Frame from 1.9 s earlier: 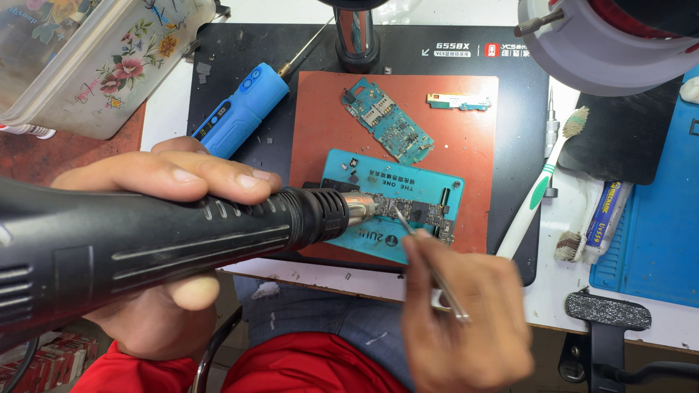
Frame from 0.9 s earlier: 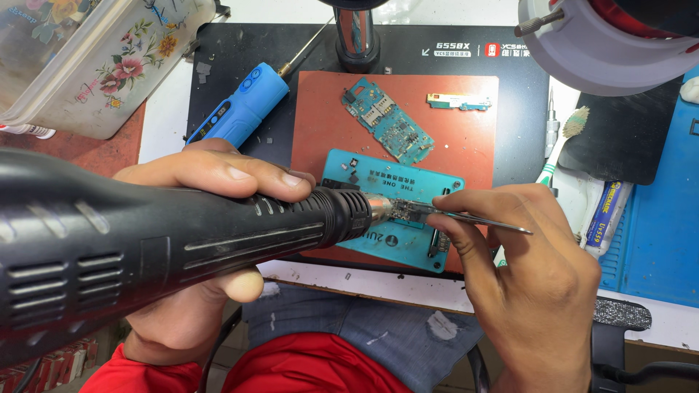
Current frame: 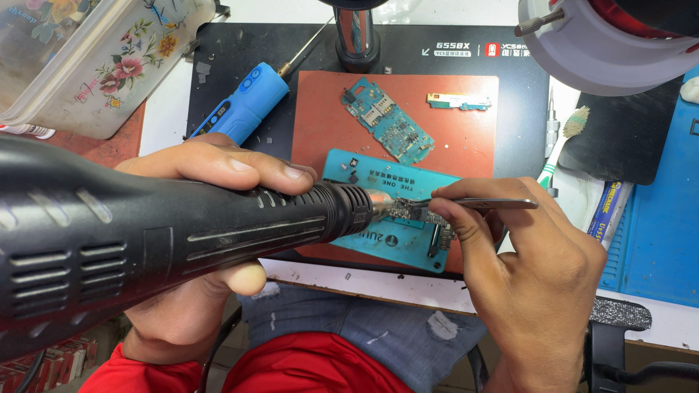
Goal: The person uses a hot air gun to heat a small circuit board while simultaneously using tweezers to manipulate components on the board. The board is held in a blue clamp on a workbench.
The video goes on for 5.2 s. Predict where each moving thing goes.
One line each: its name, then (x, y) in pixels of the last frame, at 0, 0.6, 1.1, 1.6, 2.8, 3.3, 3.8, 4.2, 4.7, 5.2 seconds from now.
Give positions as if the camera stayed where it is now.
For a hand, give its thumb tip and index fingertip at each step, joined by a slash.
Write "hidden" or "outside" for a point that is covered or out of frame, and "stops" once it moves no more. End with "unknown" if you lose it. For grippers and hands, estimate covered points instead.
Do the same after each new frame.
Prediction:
black hot air gun: (175, 233) (177, 227) (176, 226) (177, 225) (180, 227) (186, 231) (182, 234) (184, 234) (190, 238) (196, 246)
curved metal tweezers: (470, 203) (474, 205) (474, 209) (477, 205) (480, 187) (486, 183) (477, 198) (474, 195) (479, 196) (487, 188)
left hand: (257, 292)/(250, 168) (262, 280)/(256, 163) (263, 274)/(251, 159) (261, 273)/(251, 161) (275, 280)/(257, 162) (292, 267)/(261, 179) (287, 273)/(259, 179) (288, 271)/(260, 182) (294, 286)/(272, 184) (299, 297)/(275, 192)
right hand: (436, 202)/(451, 192) (438, 199)/(456, 189) (438, 209)/(457, 193) (442, 205)/(458, 189) (448, 188)/(463, 178) (453, 183)/(470, 179) (442, 205)/(456, 186) (441, 202)/(455, 186) (445, 198)/(462, 187) (452, 187)/(476, 177)

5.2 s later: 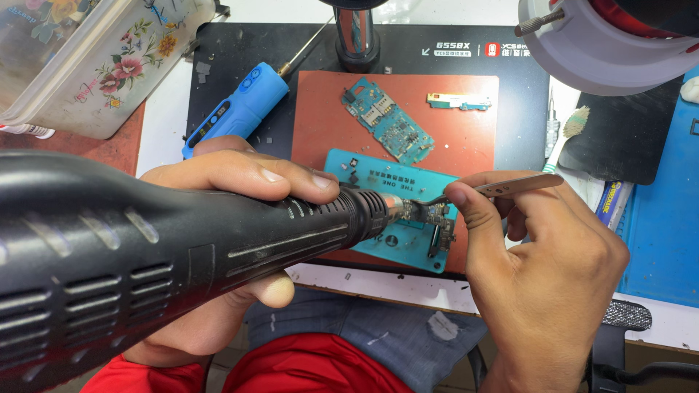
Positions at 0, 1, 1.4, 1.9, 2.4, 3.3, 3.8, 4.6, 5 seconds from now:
black hot air gun: (202, 248) (191, 238) (193, 238) (196, 236) (198, 234) (194, 228) (195, 227) (192, 235) (190, 238)
curved metal tweezers: (489, 190) (460, 209) (455, 211) (449, 211) (448, 220) (447, 202) (446, 201) (499, 225) (509, 244)
left hand: (304, 299)/(280, 194) (296, 272)/(264, 187) (299, 275)/(268, 185) (300, 279)/(275, 188) (303, 277)/(279, 184) (296, 276)/(267, 176) (291, 279)/(268, 169) (293, 269)/(264, 183) (293, 277)/(265, 185)
right hand: (454, 189)/(478, 178) (429, 216)/(442, 196) (429, 210)/(441, 196) (422, 213)/(430, 202) (428, 213)/(435, 205) (425, 216)/(436, 189) (429, 207)/(430, 193) (470, 217)/(486, 201) (477, 230)/(489, 210)

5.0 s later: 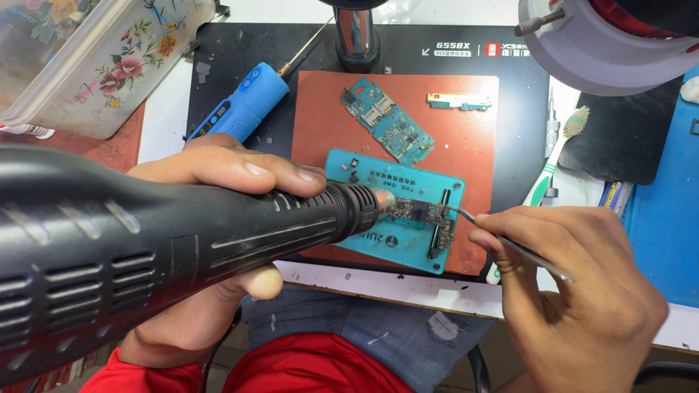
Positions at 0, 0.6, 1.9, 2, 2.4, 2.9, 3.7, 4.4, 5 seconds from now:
black hot air gun: (191, 240) (202, 275) (206, 298) (205, 295) (205, 309) (174, 271) (168, 259) (175, 263) (171, 264)
curved metal tweezers: (513, 245) (489, 261) (495, 260) (495, 266) stops
left hand: (296, 279)/(267, 186) (310, 324)/(280, 215) (319, 336)/(282, 224) (311, 332)/(280, 221) (305, 344)/(270, 230) (243, 296)/(164, 233) (226, 285)/(144, 224) (226, 300)/(141, 239) (223, 299)/(137, 239)
right hand: (480, 230)/(493, 210) (467, 252)/(493, 241) (490, 278)/(515, 245) (499, 301)/(523, 268) (445, 333)/(510, 280) (408, 293)/(478, 212) (414, 270)/(464, 205) (414, 266)/(459, 206) (410, 269)/(459, 211)

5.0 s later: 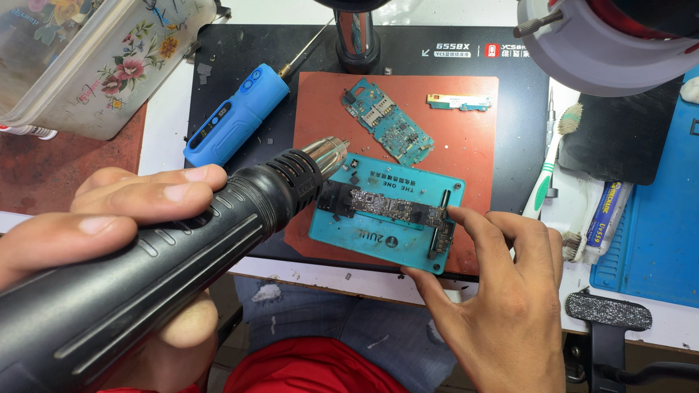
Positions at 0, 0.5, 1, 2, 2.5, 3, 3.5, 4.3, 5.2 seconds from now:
black hot air gun: (162, 267) (158, 262) (153, 268) (152, 265) (155, 265) (161, 255) (172, 250) (182, 245) (179, 244)
curved metal tweezers: (494, 268) (494, 268) (494, 268) (536, 307) (517, 303) (498, 259) (500, 249) (479, 240) (481, 238)
left hand: (215, 303)/(126, 243) (226, 286)/(134, 214) (208, 301)/(120, 229) (199, 314)/(131, 244) (222, 305)/(185, 217) (238, 287)/(208, 197) (258, 286)/(228, 192) (271, 279)/(246, 186) (267, 283)/(245, 186)
right hand: (408, 270)/(457, 212) (414, 269)/(455, 214) (454, 314)/(542, 248) (540, 342)/(549, 305) (512, 322)/(531, 298) (455, 254)/(484, 233) (459, 249)/(493, 230) (440, 242)/(468, 215) (439, 240)/(466, 213)

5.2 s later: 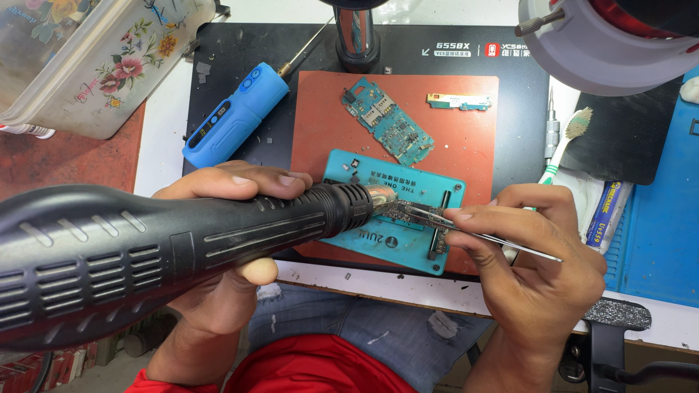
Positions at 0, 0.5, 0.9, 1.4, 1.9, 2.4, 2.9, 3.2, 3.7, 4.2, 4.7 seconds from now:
black hot air gun: (183, 238) (180, 236) (180, 238) (183, 237) (181, 236) (183, 236) (184, 236) (185, 233) (184, 226) (183, 217) (170, 203)
left hand: (270, 275)/(247, 182) (268, 272)/(245, 180) (269, 276)/(245, 181) (270, 273)/(247, 183) (268, 270)/(245, 178) (271, 270)/(246, 181) (268, 269)/(248, 182) (268, 267)/(250, 177) (270, 259)/(250, 172) (264, 256)/(245, 164) (242, 235)/(222, 159)
right hand: (438, 236)/(464, 209) (438, 230)/(461, 211) (443, 232)/(463, 214) (436, 240)/(462, 215) (430, 239)/(460, 215) (436, 235)/(457, 214) (436, 236)/(458, 219) (430, 238)/(452, 220) (433, 239)/(455, 221) (435, 235)/(456, 216) (434, 238)/(458, 215)

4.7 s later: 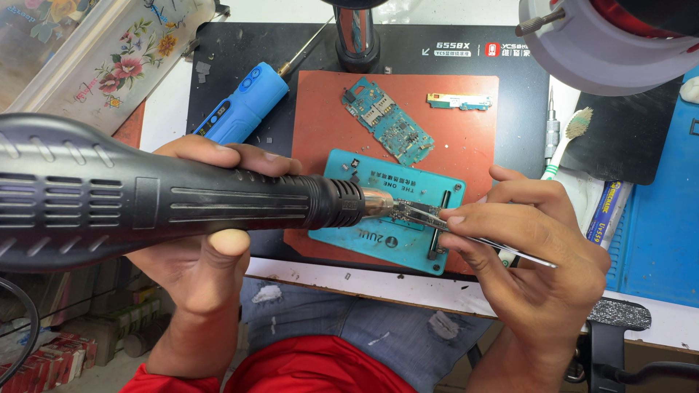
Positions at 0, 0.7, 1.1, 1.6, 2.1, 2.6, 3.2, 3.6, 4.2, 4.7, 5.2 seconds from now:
black hot air gun: (169, 200) (166, 199) (166, 199) (163, 199) (162, 200) stops
curved metal tweezers: (476, 237) (475, 245) (475, 245) (478, 247) (473, 241) (473, 242) (482, 240) (483, 241) (448, 227) (449, 226) (480, 246)
left hand: (241, 232)/(221, 156) (233, 232)/(214, 162) (230, 230)/(212, 160) (230, 230)/(211, 163) (226, 230)/(207, 160) (224, 229)/(202, 163) (216, 234)/(190, 165) (213, 234)/(189, 165) (224, 238)/(205, 164) (230, 236)/(210, 162) (222, 233)/(199, 164)
right hand: (434, 236)/(458, 213) (439, 231)/(457, 216) (435, 231)/(456, 217) (435, 234)/(460, 217) (431, 239)/(455, 219) (432, 245)/(458, 221) (461, 245)/(471, 217) (465, 249)/(471, 221) (458, 261)/(468, 230) (457, 262)/(470, 230) (457, 249)/(473, 222)

